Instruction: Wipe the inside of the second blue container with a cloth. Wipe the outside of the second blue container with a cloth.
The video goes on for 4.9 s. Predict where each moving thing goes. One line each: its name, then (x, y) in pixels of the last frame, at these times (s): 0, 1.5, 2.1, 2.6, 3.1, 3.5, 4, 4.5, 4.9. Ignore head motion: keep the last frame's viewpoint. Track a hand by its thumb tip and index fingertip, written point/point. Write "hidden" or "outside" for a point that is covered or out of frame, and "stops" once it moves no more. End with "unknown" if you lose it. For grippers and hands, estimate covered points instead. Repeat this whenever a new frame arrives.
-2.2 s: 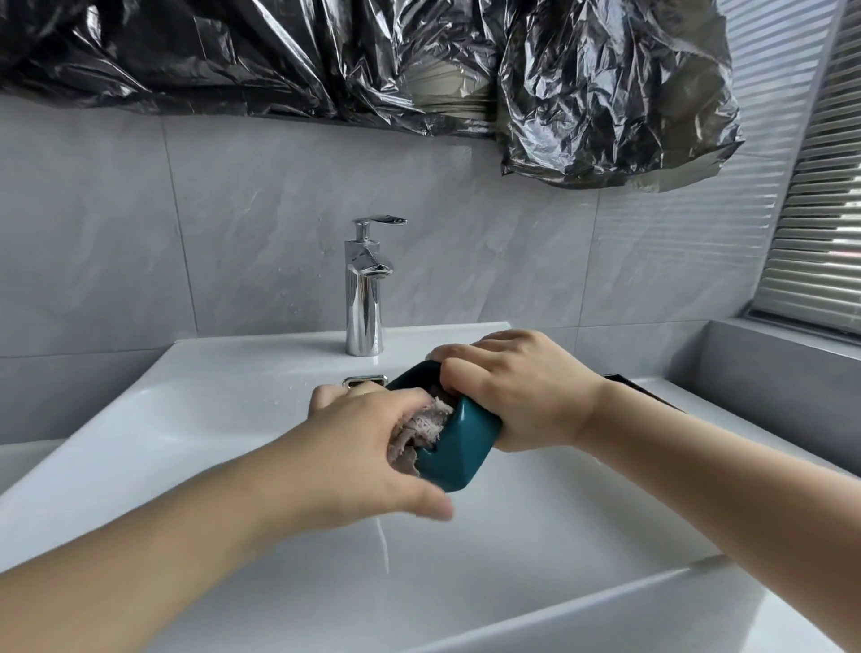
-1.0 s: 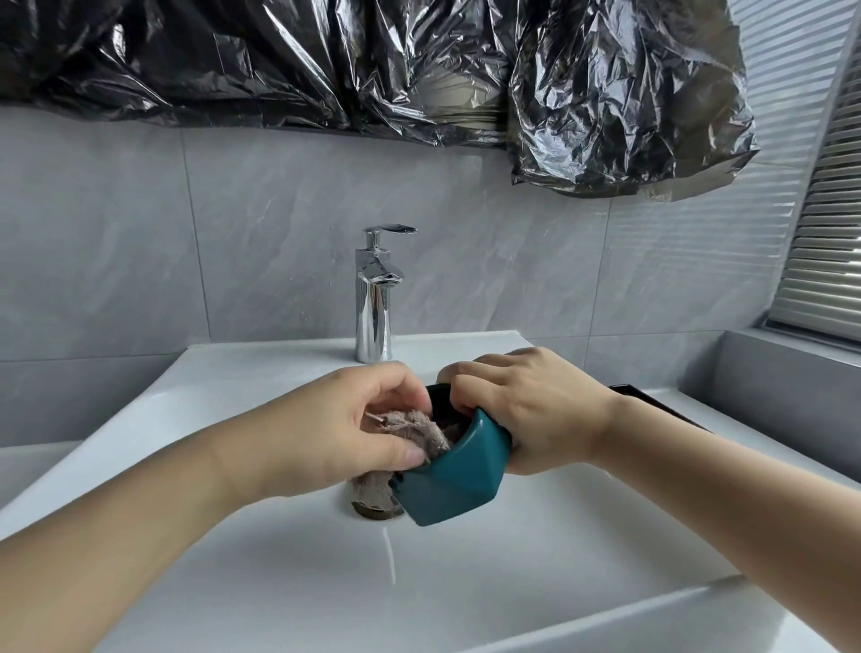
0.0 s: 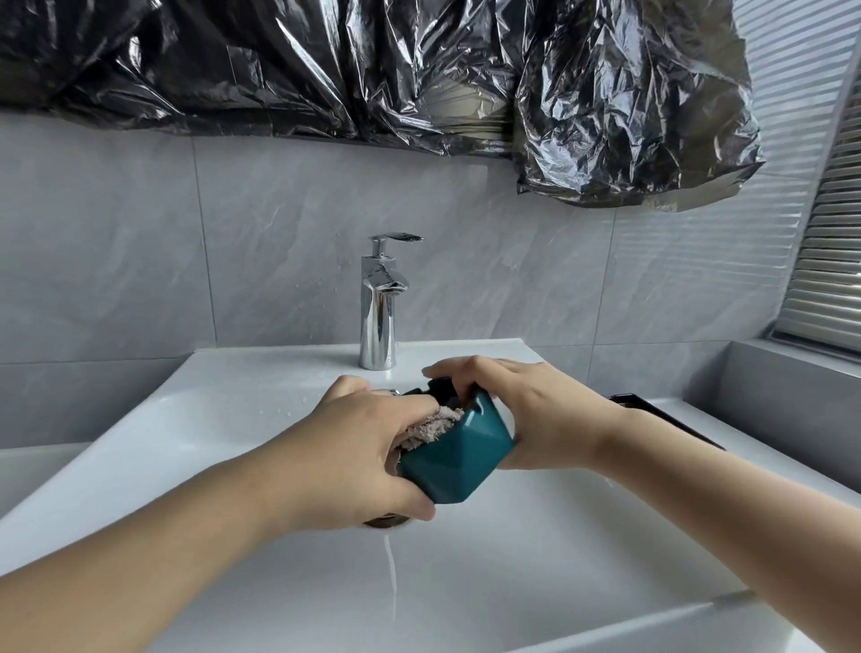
teal hexagonal container: (455, 444) hidden outside outside outside outside outside outside outside
gray cloth: (429, 428) hidden outside outside outside hidden hidden hidden hidden

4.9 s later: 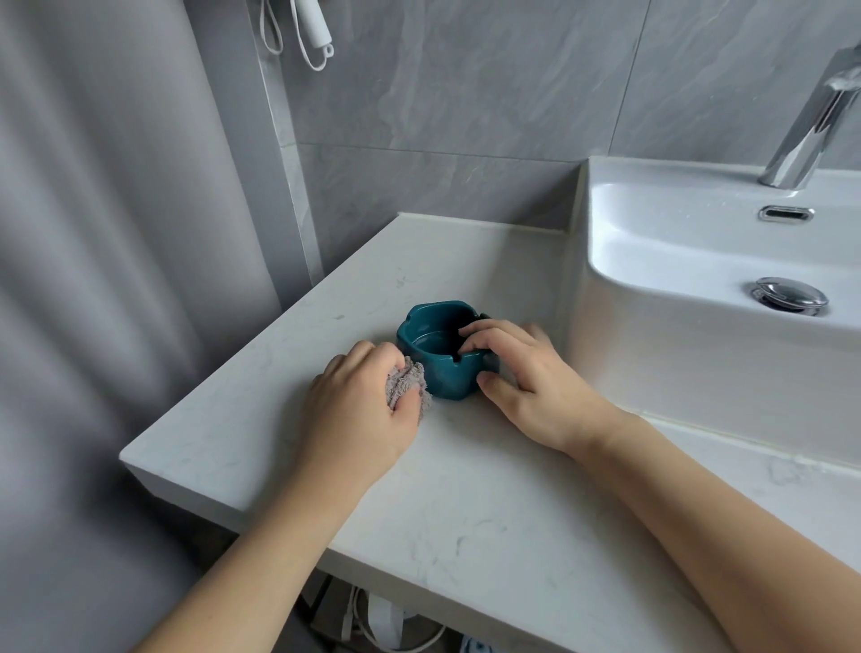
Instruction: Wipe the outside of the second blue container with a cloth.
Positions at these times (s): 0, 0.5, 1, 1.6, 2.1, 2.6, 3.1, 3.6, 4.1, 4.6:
left hand: (409, 385)/(399, 377) (414, 377)/(401, 366) (416, 374)/(403, 364) (419, 379)/(411, 366) (414, 368)/(405, 355) (414, 374)/(401, 362) (411, 365)/(403, 348) (407, 376)/(401, 368) (426, 384)/(416, 377) (417, 375)/(409, 361)
right hand: (484, 375)/(462, 358) (466, 368)/(457, 356) (462, 358)/(462, 348) (449, 366)/(454, 376) (462, 362)/(471, 360) (474, 357)/(472, 361) (452, 371)/(468, 360) (482, 382)/(469, 350) (455, 389)/(459, 374) (471, 370)/(454, 366)

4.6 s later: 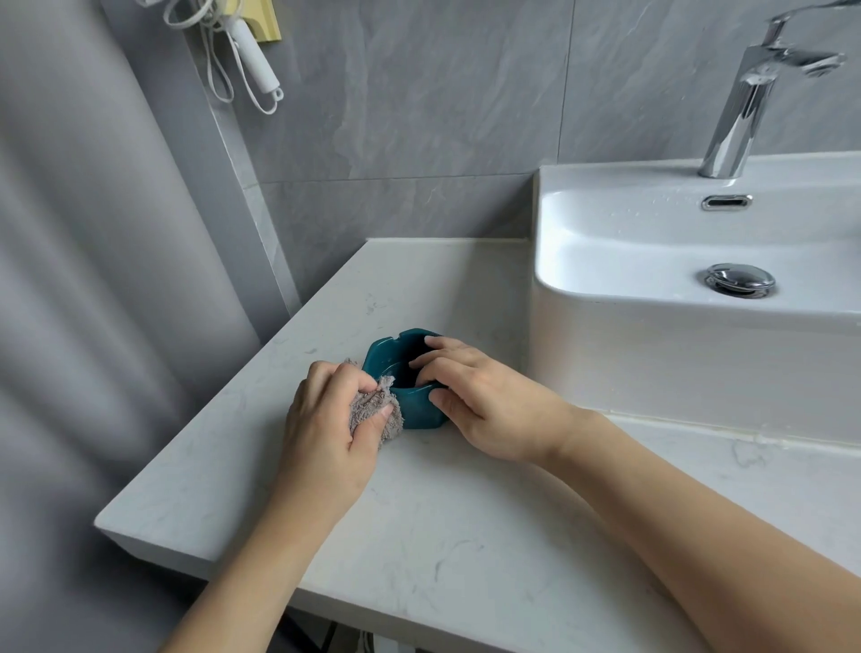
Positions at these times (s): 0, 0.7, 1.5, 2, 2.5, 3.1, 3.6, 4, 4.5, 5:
teal hexagonal container: (406, 377) (412, 375) (411, 374) (406, 376) (405, 368) (406, 365) (412, 359) (421, 343) (434, 376) (441, 381)
gray cloth: (375, 409) (369, 406) (369, 418) (385, 415) (400, 427) (374, 416) (363, 390) (343, 382) (346, 391) (361, 394)
left hand: (384, 403)/(376, 390) (377, 391)/(355, 386) (385, 401)/(371, 396) (383, 413)/(386, 399) (400, 425)/(407, 415) (403, 416)/(374, 419) (381, 383)/(383, 324) (403, 357)/(406, 312) (412, 368)/(392, 387) (425, 360)/(407, 377)
right hand: (439, 390)/(424, 388) (428, 394)/(433, 386) (433, 385)/(429, 381) (443, 380)/(421, 375) (446, 373)/(416, 371) (436, 369)/(426, 372) (445, 355)/(436, 363) (436, 382)/(450, 303) (461, 350)/(443, 342) (472, 343)/(475, 373)

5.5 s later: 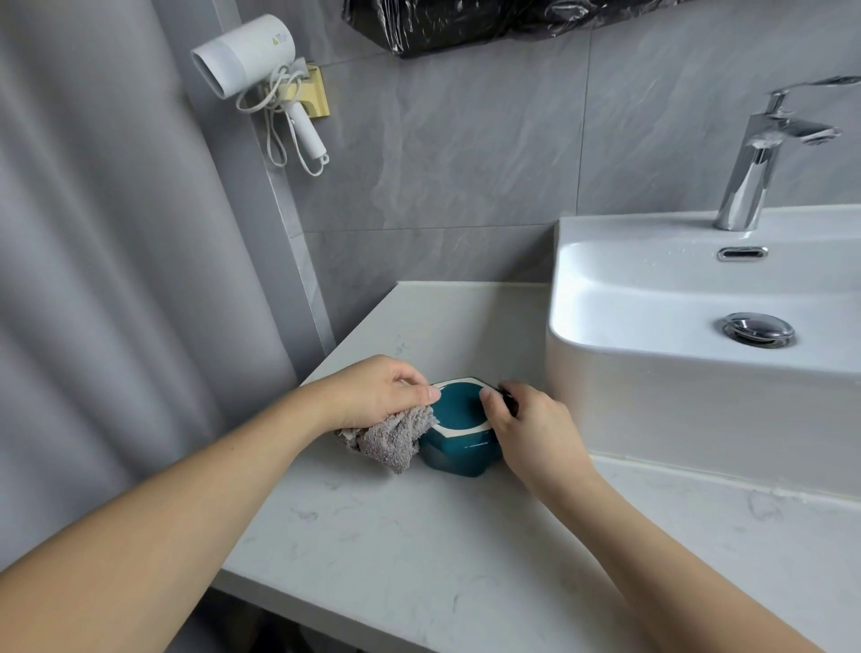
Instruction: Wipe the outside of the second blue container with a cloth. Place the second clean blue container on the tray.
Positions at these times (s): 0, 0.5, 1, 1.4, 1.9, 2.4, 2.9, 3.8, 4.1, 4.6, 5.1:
teal hexagonal container: (460, 425) (461, 422) (459, 424) (462, 421) (471, 421) (460, 430) (462, 419) (459, 422) (464, 418) (488, 442) outside
gray cloth: (389, 436) (451, 352) (469, 369) (417, 422) (511, 443) (601, 394) (488, 372) (385, 441) (349, 441) (349, 441) hidden
left hand: (442, 390)/(433, 397) (475, 318)/(456, 344) (451, 374)/(476, 370) (412, 407)/(418, 406) (461, 443)/(457, 442) (515, 401)/(514, 389) (447, 369)/(427, 373) (426, 380)/(436, 376) (466, 413)/(453, 387) (477, 463)/(478, 411) outside
right hand: (491, 381)/(495, 412) (435, 465)/(491, 394) (432, 464)/(487, 406) (431, 463)/(493, 411) (433, 463)/(496, 413) (434, 467)/(495, 412) (436, 468)/(495, 407) (432, 464)/(490, 402) (440, 478)/(494, 386) (499, 497)/(520, 448) outside

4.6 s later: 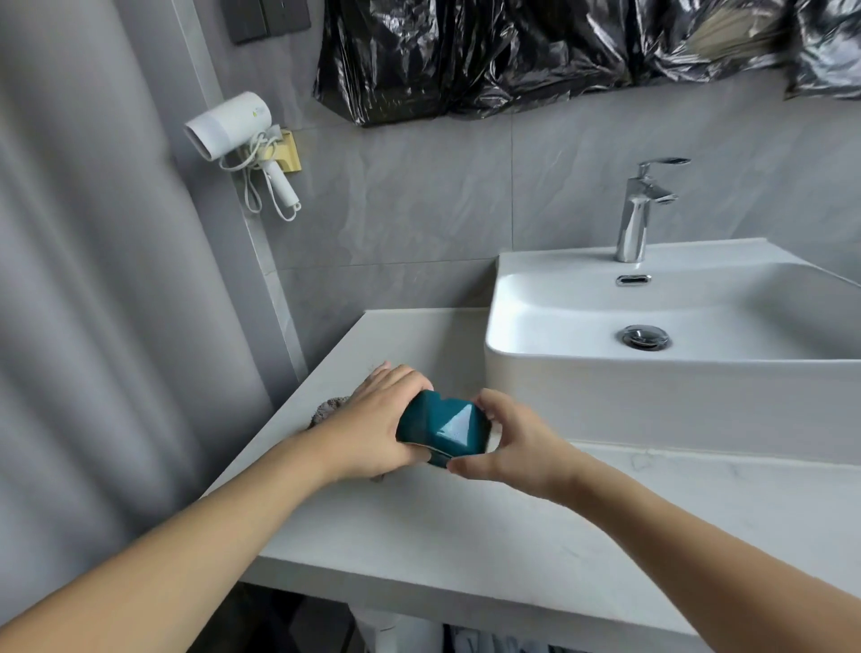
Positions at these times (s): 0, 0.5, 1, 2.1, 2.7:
teal hexagonal container: (441, 427) (732, 365) outside outside outside
left hand: (435, 444)/(433, 404) (685, 420)/(685, 363) (820, 196)/(807, 195) outside outside
right hand: (450, 465)/(465, 429) (785, 402)/(777, 358) outside outside outside

